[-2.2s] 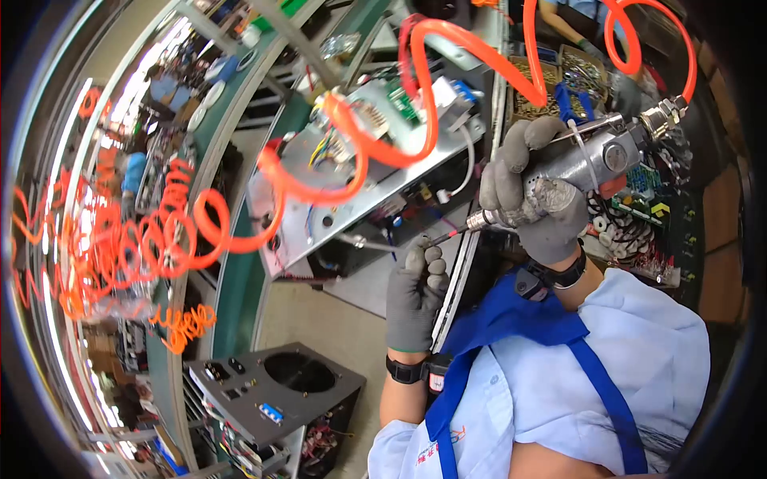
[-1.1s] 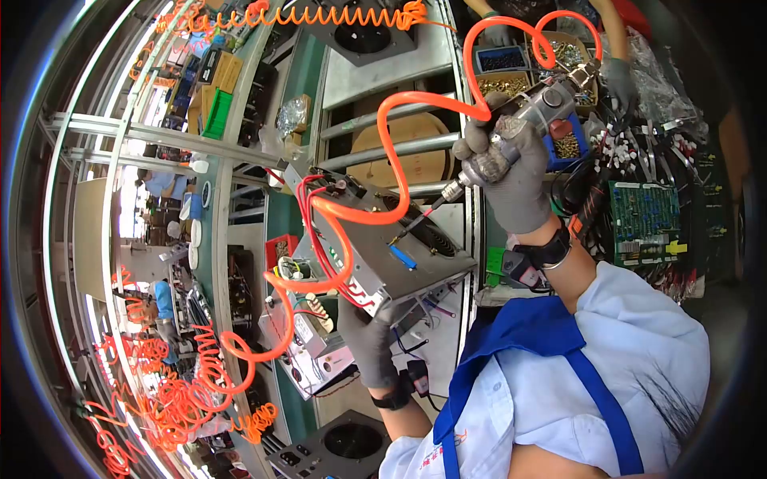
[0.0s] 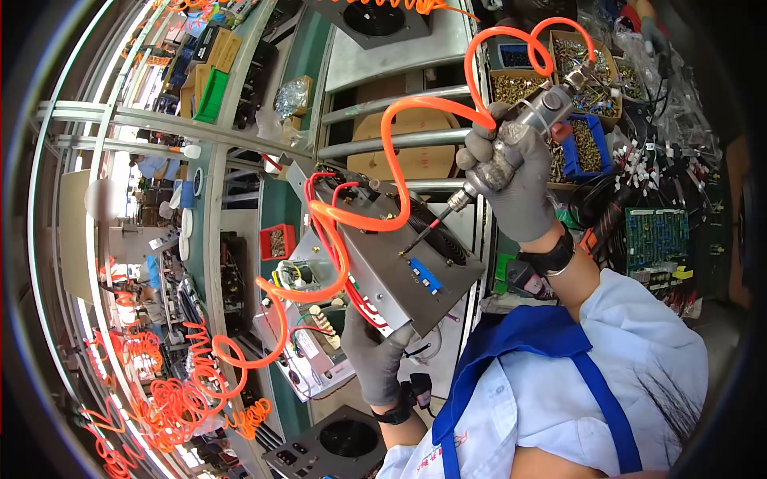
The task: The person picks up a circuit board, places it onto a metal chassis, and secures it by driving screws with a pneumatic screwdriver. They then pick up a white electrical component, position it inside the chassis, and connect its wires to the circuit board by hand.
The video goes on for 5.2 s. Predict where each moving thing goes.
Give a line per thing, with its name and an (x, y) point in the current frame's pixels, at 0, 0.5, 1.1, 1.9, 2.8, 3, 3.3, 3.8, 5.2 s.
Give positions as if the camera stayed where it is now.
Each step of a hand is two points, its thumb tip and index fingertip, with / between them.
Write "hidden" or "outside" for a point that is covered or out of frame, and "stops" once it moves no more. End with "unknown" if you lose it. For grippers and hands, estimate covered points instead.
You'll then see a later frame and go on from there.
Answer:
silver pneumatic screwdriver: (523, 134) (510, 132) (498, 140) (510, 147) (642, 307) (641, 306) (630, 265) (579, 183) (519, 134)
white circuit breaker with blue switches and red wires: (393, 315) (393, 318) (368, 317) (380, 314) (380, 314) (380, 314) (384, 317) (391, 320) (409, 280)
left hand: (416, 321)/(378, 290) (421, 324)/(376, 287) (417, 320)/(374, 279) (416, 369)/(426, 353) (452, 331)/(476, 336) (459, 331)/(482, 336) (449, 339)/(479, 337) (418, 336)/(340, 308) (383, 321)/(370, 291)
right hand: (526, 127)/(493, 116) (524, 117)/(483, 111) (498, 116)/(476, 111) (526, 116)/(503, 118) (631, 339)/(650, 276) (627, 338)/(649, 275) (646, 284)/(641, 235) (595, 177)/(576, 164) (530, 123)/(505, 112)

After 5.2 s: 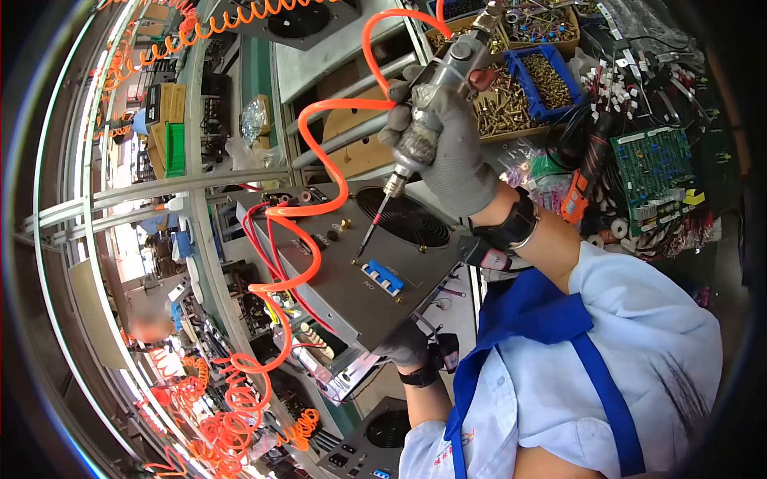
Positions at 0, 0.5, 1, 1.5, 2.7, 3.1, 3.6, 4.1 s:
silver pneumatic screwdriver: (441, 98) (426, 108) (416, 107) (383, 381) (441, 364) stops
metal chassis with transformer and dark fan panel: (348, 287) (348, 287) (347, 295) (302, 424) (343, 331) (330, 373) (327, 365) (342, 319)
white circuit breaker with blue switches and red wires: (381, 279) (383, 281) (385, 277) (313, 220) stops
left hand: (361, 326)/(349, 297) (370, 331)/(364, 293) (373, 308)/(355, 290) (430, 412)/(380, 400) (363, 384)/(351, 384) (361, 375)/(354, 371) (396, 379)/(392, 375) (396, 380)/(392, 378)
right hand: (437, 85)/(411, 82) (422, 96)/(396, 89) (412, 90)/(389, 90) (415, 412)/(358, 393) (407, 412)/(385, 412) (312, 341)/(312, 324) (251, 241)/(272, 225) (376, 259)/(377, 233)

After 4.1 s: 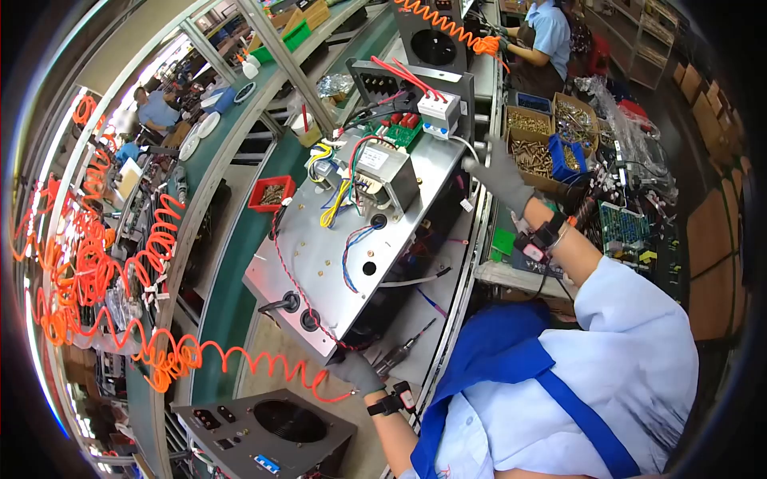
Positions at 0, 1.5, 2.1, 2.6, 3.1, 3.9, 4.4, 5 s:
twisted red and black wire: (300, 291) (300, 291) (300, 291) (300, 291) (300, 291) (300, 291) (327, 321) (281, 281)
left hand: (344, 347)/(338, 345) (343, 346)/(334, 343) (343, 341)/(338, 342) (342, 340)/(337, 344) (340, 345)/(336, 344) (353, 360)/(334, 360) (357, 358)/(358, 345) (243, 331)/(243, 311)
right hand: (471, 153)/(479, 141) (463, 185)/(465, 181) (465, 176)/(463, 171) (480, 200)/(476, 195) (475, 206)/(471, 198) (464, 230)/(458, 221) (348, 292)/(328, 274) (320, 309)/(329, 313)

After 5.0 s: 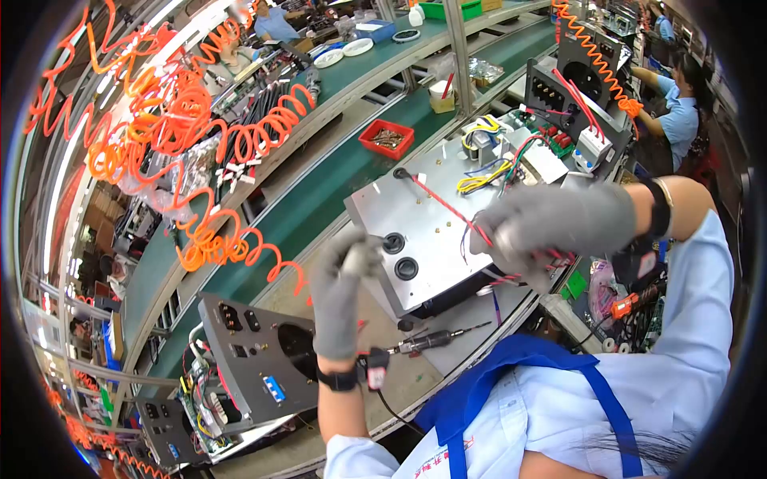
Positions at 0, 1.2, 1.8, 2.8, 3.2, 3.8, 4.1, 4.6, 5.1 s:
left hand: (368, 249)/(373, 230) (385, 228)/(376, 200) (377, 193)/(366, 189) (343, 253)/(320, 248) (389, 417)/(379, 411) outside outside outside outside
right hand: (502, 261)/(496, 269) (400, 182)/(395, 174) (395, 187)/(381, 175) (400, 169)/(394, 168) (303, 276)/(292, 267) unknown

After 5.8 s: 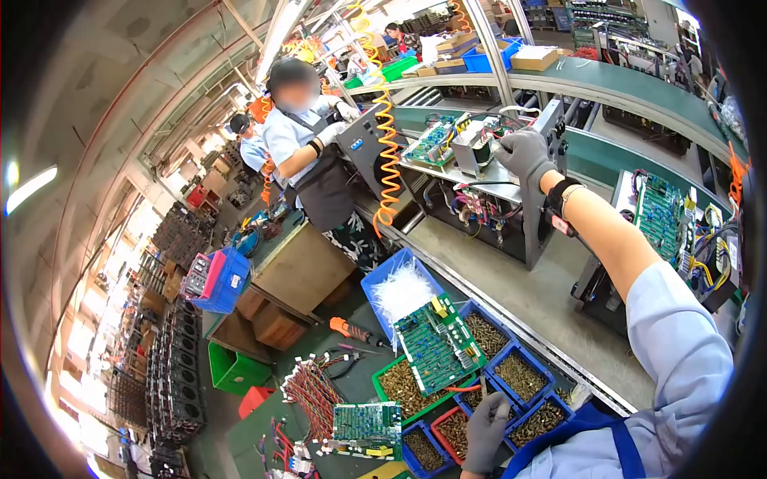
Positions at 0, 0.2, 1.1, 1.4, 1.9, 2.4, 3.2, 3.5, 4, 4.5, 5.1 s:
left hand: (507, 403)/(503, 395) (519, 403)/(512, 395) (519, 407)/(514, 397) (519, 410)/(513, 399) (520, 416)/(517, 406) (515, 414)/(510, 406) (523, 412)/(518, 403) (527, 412)/(522, 403) (535, 418)/(528, 409) (545, 437)/(544, 426) (627, 409)/(624, 400)
right hand: (494, 145)/(508, 153) (495, 145)/(507, 153) (496, 146)/(508, 155) (495, 144)/(507, 153) (496, 144)/(507, 153) (496, 144)/(508, 151) (496, 143)/(507, 152) (495, 143)/(507, 152) (495, 157)/(502, 153) (570, 386)/(570, 374) (623, 432)/(625, 423)

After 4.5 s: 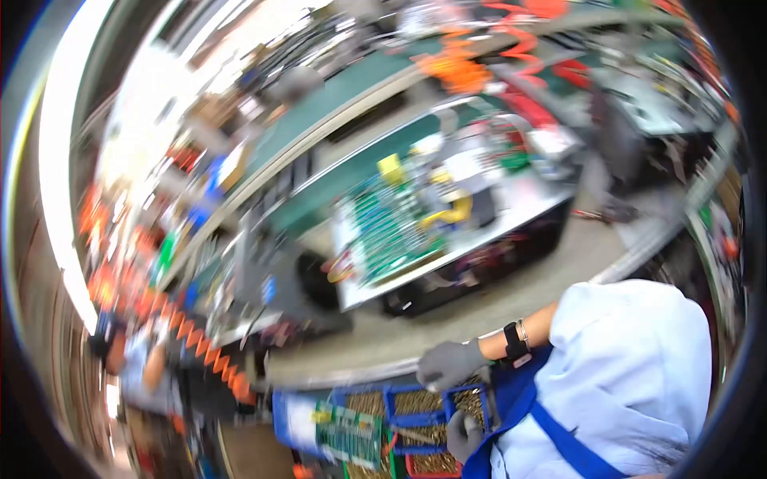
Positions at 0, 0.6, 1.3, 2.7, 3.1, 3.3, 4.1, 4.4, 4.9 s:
left hand: (473, 419)/(465, 412) (505, 350)/(499, 343) (592, 387)/(582, 390) outside outside outside outside outside outside
right hand: (432, 390)/(427, 381) (532, 354)/(528, 345) (620, 317)/(611, 315) (550, 389)/(545, 378) (524, 408)/(517, 398) (504, 417)/(495, 409) (317, 234)/(344, 291) (350, 295)/(400, 365) outside/(454, 471)

